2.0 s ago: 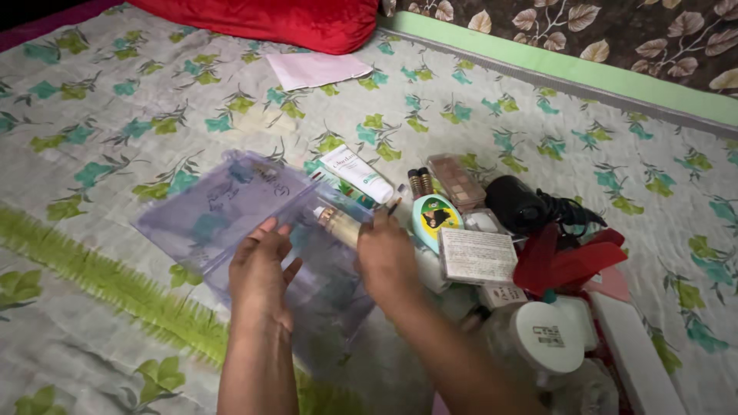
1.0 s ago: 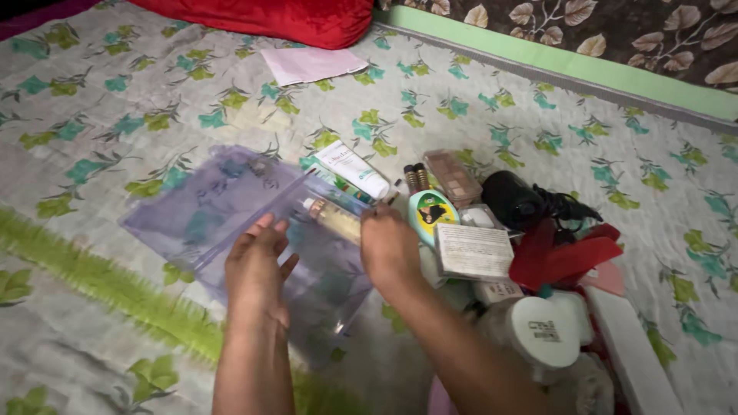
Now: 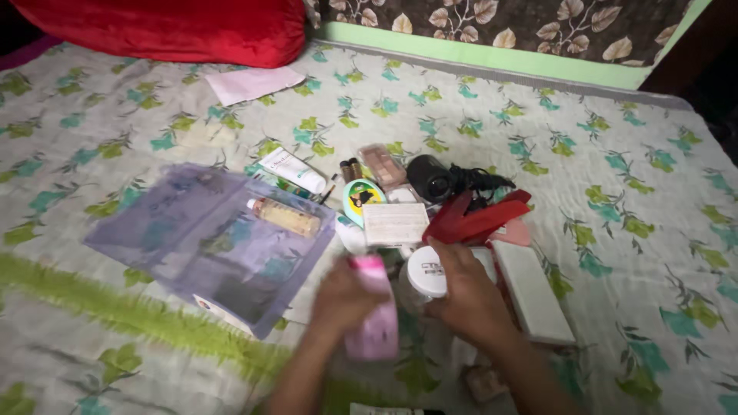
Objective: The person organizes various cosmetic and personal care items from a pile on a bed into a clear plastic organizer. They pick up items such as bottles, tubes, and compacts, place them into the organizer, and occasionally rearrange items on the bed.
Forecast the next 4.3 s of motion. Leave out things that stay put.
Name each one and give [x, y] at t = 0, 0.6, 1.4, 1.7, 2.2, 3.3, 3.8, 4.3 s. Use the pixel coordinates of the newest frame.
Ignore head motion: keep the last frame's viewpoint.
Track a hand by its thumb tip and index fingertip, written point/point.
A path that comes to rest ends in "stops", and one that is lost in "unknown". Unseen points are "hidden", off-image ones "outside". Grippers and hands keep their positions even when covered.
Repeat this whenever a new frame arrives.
pink lotion bottle: [372, 309] [361, 259] [354, 255] stops
white tube with black cap: [392, 410] [381, 338] [367, 242] [357, 240] [402, 249] [239, 231] [264, 236] [265, 230]
left hand: [389, 295]/[355, 260] [353, 263]/[344, 241] [373, 242]/[378, 236] [363, 269]/[367, 235] [388, 274]/[389, 266] [248, 236]/[228, 230] [280, 242]/[235, 238] [330, 226]/[310, 207]
right hand: [427, 312]/[433, 240] [392, 333]/[393, 324] [391, 286]/[376, 275] [403, 283]/[381, 261] [414, 245]/[421, 221] [418, 249]/[413, 230] [417, 246]/[410, 233] [504, 241]/[513, 231]

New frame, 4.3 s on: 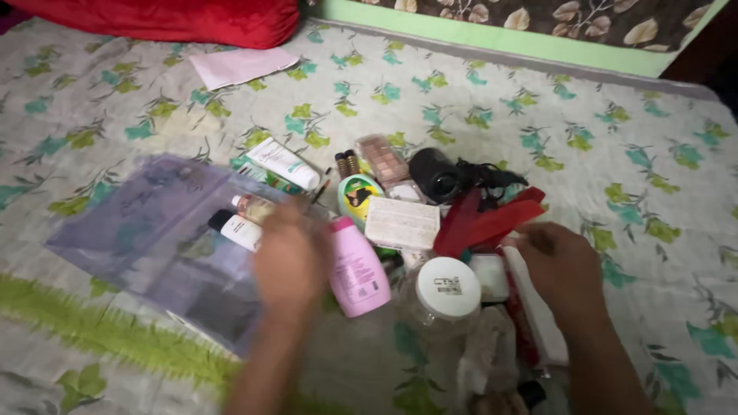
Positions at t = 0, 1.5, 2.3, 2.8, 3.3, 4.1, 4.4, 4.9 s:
pink lotion bottle: [356, 269] [373, 354] [367, 374] stops
white printed carton: [402, 224] [381, 298] [352, 325] stops
lip gloss with silver cap: hidden hidden hidden [365, 245] [267, 219] [289, 249] [290, 247] hidden
red comb: [503, 220] [520, 216] [514, 213] stops
dark red comb: [458, 222] [477, 226] [475, 215] stops
left hand: [324, 228]/[301, 206] [359, 332]/[362, 271] [375, 275]/[373, 275] [373, 273]/[358, 233] [274, 233]/[249, 192] [289, 261]/[282, 256] [289, 253]/[285, 254] [363, 243]/[361, 234]
right hand: [517, 244]/[527, 233] [484, 278]/[467, 250] [477, 283]/[456, 278] [476, 269]/[458, 261] [471, 266]/[456, 258] [468, 267]/[456, 261] [467, 268]/[454, 262] [463, 262]/[454, 252]

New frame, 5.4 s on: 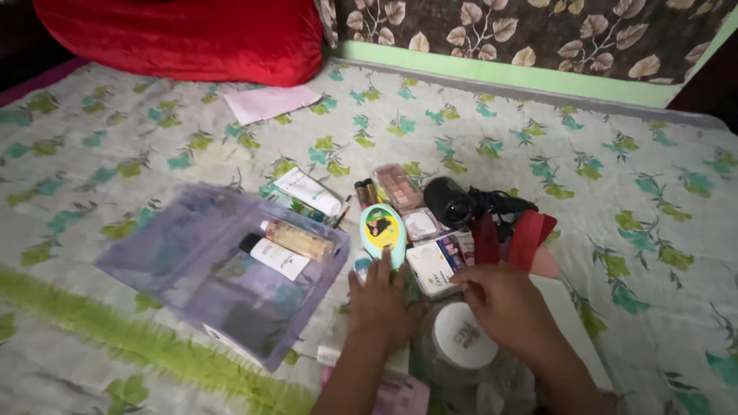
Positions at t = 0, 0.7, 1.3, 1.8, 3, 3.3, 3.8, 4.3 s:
black and gold striped lipstick: [360, 193] [360, 193] [360, 193] hidden hidden [369, 253] [278, 261] [307, 287]
black and gold striped lipstick: [370, 190] [370, 190] [370, 190] hidden hidden [378, 237] [363, 231] [362, 237]
mint bottle with yellow label and green cap: [383, 233] [380, 232] [390, 279] stops
white roll-on bottle with teal label: [362, 267] [352, 292] [366, 313] stops
left hand: [428, 309]/[402, 263] [413, 269]/[374, 269] [387, 235]/[376, 236] [367, 209]/[362, 185] [401, 254]/[385, 203] [383, 283]/[373, 220] [288, 280]/[270, 253] [293, 288]/[288, 283]
right hand: [468, 290]/[459, 280] [438, 282]/[448, 288] [451, 278]/[457, 279] [453, 277]/[457, 264] [409, 215]/[409, 212] [376, 244]/[383, 218] [361, 230]/[370, 215] [360, 234]/[370, 220]

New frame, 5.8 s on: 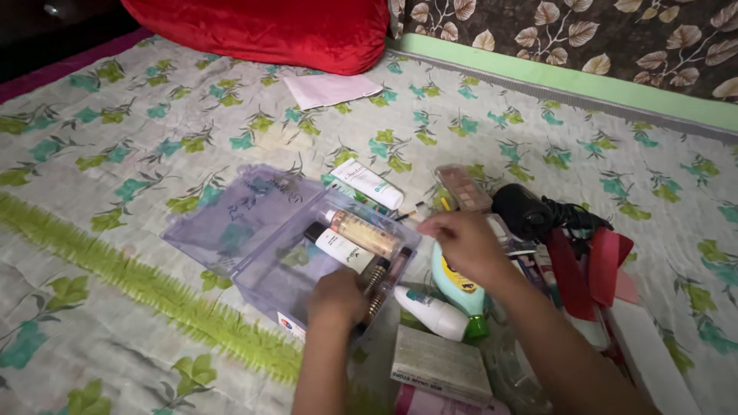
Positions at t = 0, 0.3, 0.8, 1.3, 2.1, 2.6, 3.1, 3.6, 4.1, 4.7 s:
white tube with black cap: [340, 248] [340, 248] [340, 248] [340, 248] [340, 248] [340, 248] [340, 248] [340, 243] [344, 247] [320, 226]
dark maroon cosmetic tube: hidden hidden hidden hidden [452, 187] [374, 253] [370, 261] [367, 268] [368, 272] [362, 278]
left hand: [364, 307]/[358, 289] [366, 299]/[361, 283] [377, 293]/[358, 292] [355, 280]/[348, 278] [362, 281]/[361, 264] [321, 259]/[323, 240] [320, 259]/[324, 263] [332, 242]/[329, 239] [337, 244]/[319, 234] [319, 233]/[304, 216]
right hand: [438, 233]/[422, 228] [466, 236]/[453, 230] [539, 222]/[534, 212] [468, 212]/[459, 203] [460, 201]/[457, 190] [383, 274]/[381, 267] [327, 305]/[326, 303] [348, 299]/[353, 288] [344, 300]/[349, 296] [344, 312]/[342, 308]

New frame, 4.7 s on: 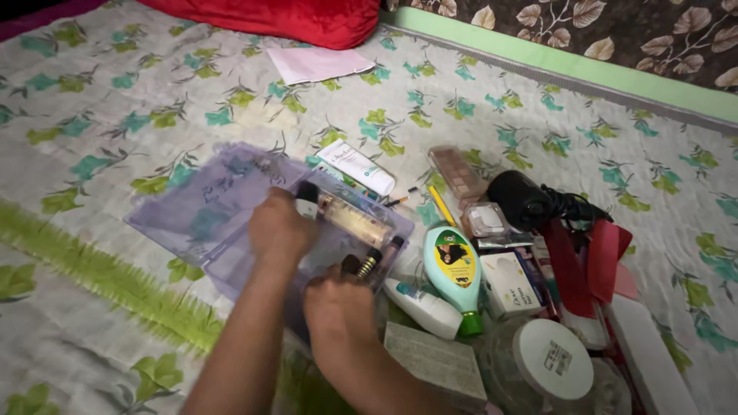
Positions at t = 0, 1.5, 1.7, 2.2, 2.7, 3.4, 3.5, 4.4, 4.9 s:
white tube with black cap: [304, 210] [331, 250] [327, 258] [313, 262] stops
square rose-gold compact: [487, 220] [487, 220] [487, 220] [487, 220] [487, 220] [488, 206] [488, 206] [373, 259] [303, 303]
left hand: [303, 217]/[287, 199] [314, 256]/[328, 241] [314, 251]/[329, 233] [400, 243]/[392, 226] [394, 247]/[394, 239] [484, 223]/[477, 197] [486, 224]/[468, 201] [257, 204]/[252, 201] [220, 245]/[183, 237]
right hand: [329, 303]/[327, 298] [443, 239]/[442, 223] [462, 242]/[460, 227] [535, 287]/[533, 275] [556, 298]/[553, 282] [573, 279]/[569, 260] [576, 277]/[572, 257] [400, 287]/[380, 236] [322, 329]/[283, 297]

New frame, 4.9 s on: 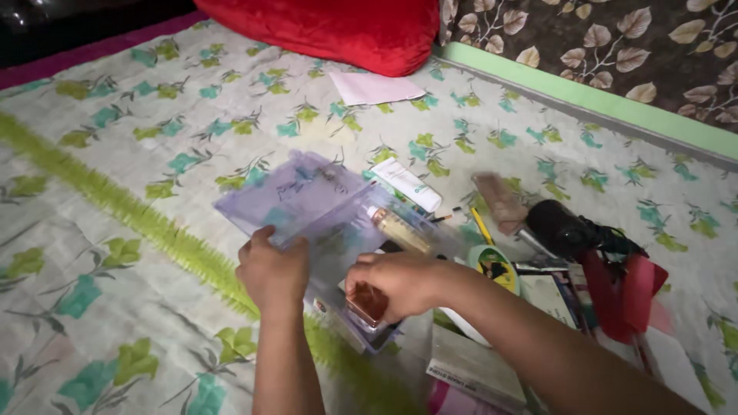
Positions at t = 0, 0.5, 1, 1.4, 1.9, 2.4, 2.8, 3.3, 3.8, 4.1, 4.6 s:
square rose-gold compact: [368, 302] [371, 326] [359, 330] [376, 319] stops
thin dark makeup pencil: hidden hidden hidden hidden hidden hidden hidden [530, 254] [407, 285] [392, 300] [389, 299]
mint bottle with yellow label and green cap: [494, 271] [494, 271] [494, 271] [494, 271] [517, 307] [516, 335] [505, 309] stops
white Dove soap box: [547, 300] [547, 300] [547, 300] [547, 300] [546, 304] [555, 318] [551, 325] stops
left hand: [299, 242]/[267, 231] [302, 246]/[270, 231] [301, 251]/[273, 228] [327, 243]/[302, 211] [539, 295]/[529, 252] [531, 304]/[511, 279] [529, 272]/[522, 262] [539, 263]/[530, 254] [347, 241]/[340, 231] [323, 231]/[320, 222] [327, 230]/[322, 223]
right hand: [385, 328]/[353, 294] [385, 319]/[362, 317] [367, 337]/[355, 318] [430, 291]/[421, 263] [543, 300]/[543, 269] [566, 320]/[560, 286] [558, 327]/[551, 289] [551, 254]/[543, 242] [402, 277]/[407, 276] [386, 292]/[395, 289] [415, 290]/[403, 291]

